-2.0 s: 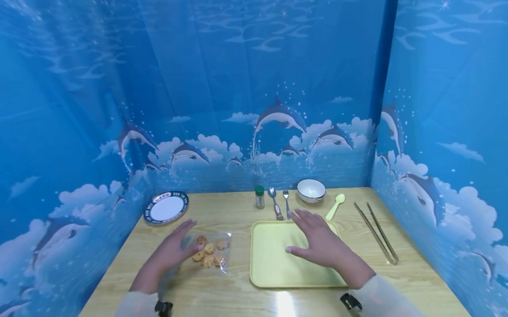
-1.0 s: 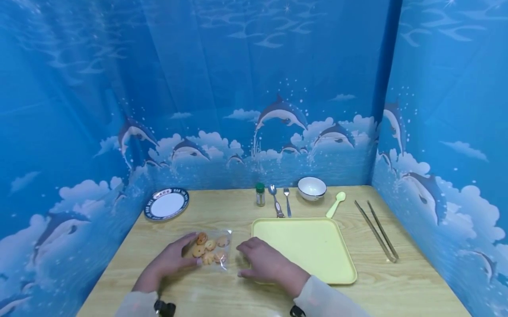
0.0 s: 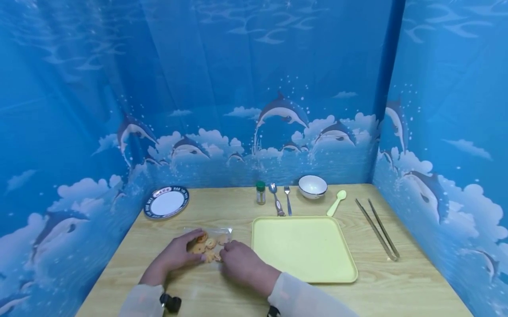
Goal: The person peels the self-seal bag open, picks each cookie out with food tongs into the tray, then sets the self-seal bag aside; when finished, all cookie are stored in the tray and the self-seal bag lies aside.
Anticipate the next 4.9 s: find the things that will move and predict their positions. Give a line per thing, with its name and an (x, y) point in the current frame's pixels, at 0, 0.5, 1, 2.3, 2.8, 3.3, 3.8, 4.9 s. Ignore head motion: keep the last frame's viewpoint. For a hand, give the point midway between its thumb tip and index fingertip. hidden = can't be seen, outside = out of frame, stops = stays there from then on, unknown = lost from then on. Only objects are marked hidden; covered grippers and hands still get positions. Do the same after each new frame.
right hand: (224, 260) (224, 263) (230, 261) (230, 255) (234, 253) (232, 253) (227, 247) (236, 243)

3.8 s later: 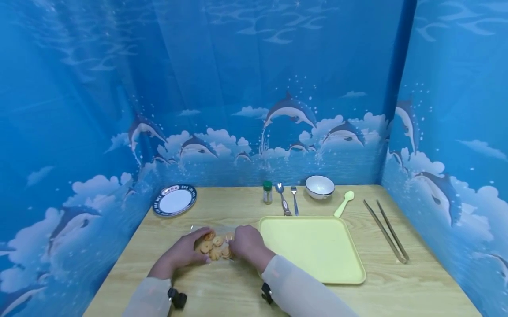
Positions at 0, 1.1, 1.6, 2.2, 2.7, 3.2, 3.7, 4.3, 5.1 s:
right hand: (233, 245) (242, 242) (242, 241) (236, 238) (238, 237) (245, 234) (244, 233) (239, 250) (240, 253)

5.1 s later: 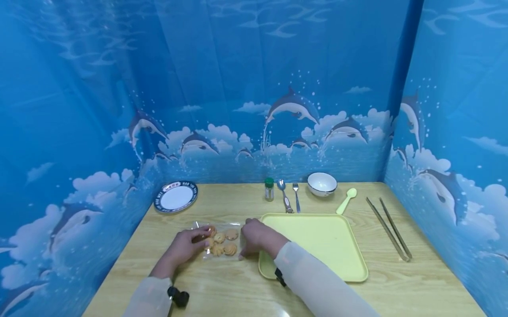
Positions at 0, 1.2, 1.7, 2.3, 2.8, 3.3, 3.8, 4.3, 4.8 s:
right hand: (241, 251) (242, 250) (242, 250) (250, 235) (313, 228) (386, 228) (394, 232) stops

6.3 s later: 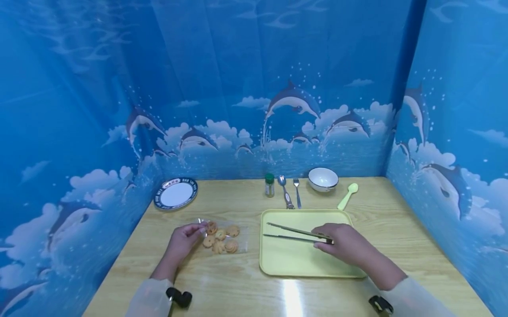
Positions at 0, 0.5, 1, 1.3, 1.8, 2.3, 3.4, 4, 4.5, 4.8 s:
metal food tongs: (300, 234) (275, 237) (263, 233) (260, 233) (259, 233) (264, 234) (304, 232) (305, 231) (301, 231) (286, 234)
round cookie: (233, 231) (233, 231) (233, 231) (233, 231) (232, 231) (236, 233) (274, 226) stops
right hand: (313, 239) (287, 240) (275, 237) (271, 236) (270, 236) (275, 237) (314, 237) (316, 237) (313, 237) (298, 239)

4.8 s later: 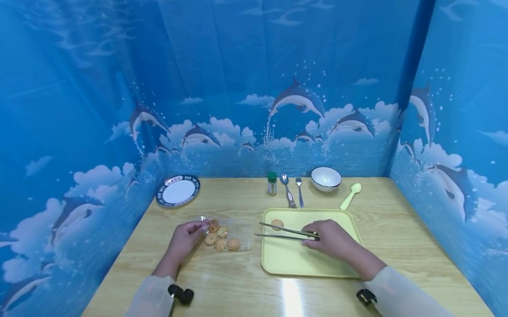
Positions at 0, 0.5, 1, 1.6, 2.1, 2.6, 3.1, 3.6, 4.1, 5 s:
metal food tongs: (289, 233) (272, 241) (269, 243) (263, 244) (263, 243) (269, 240) (292, 233) (328, 232) (338, 234) (338, 234)
round cookie: (234, 244) (234, 244) (234, 244) (234, 244) (230, 246) (236, 241) (257, 230) (292, 223) (302, 225) (303, 225)
right hand: (301, 238) (284, 243) (282, 245) (275, 244) (276, 243) (281, 241) (305, 237) (341, 237) (351, 240) (351, 240)

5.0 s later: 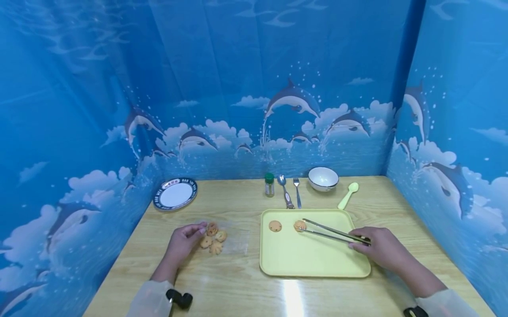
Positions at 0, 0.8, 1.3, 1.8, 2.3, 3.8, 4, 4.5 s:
metal food tongs: (336, 233) (308, 236) (270, 240) (256, 234) (250, 235) (264, 235) (277, 235) (314, 237)
round pale cookie: (221, 236) (221, 236) (221, 236) (221, 236) (221, 236) (235, 236) (246, 233) (281, 229)
right hand: (349, 240) (320, 239) (283, 240) (269, 236) (263, 236) (276, 238) (288, 239) (325, 242)

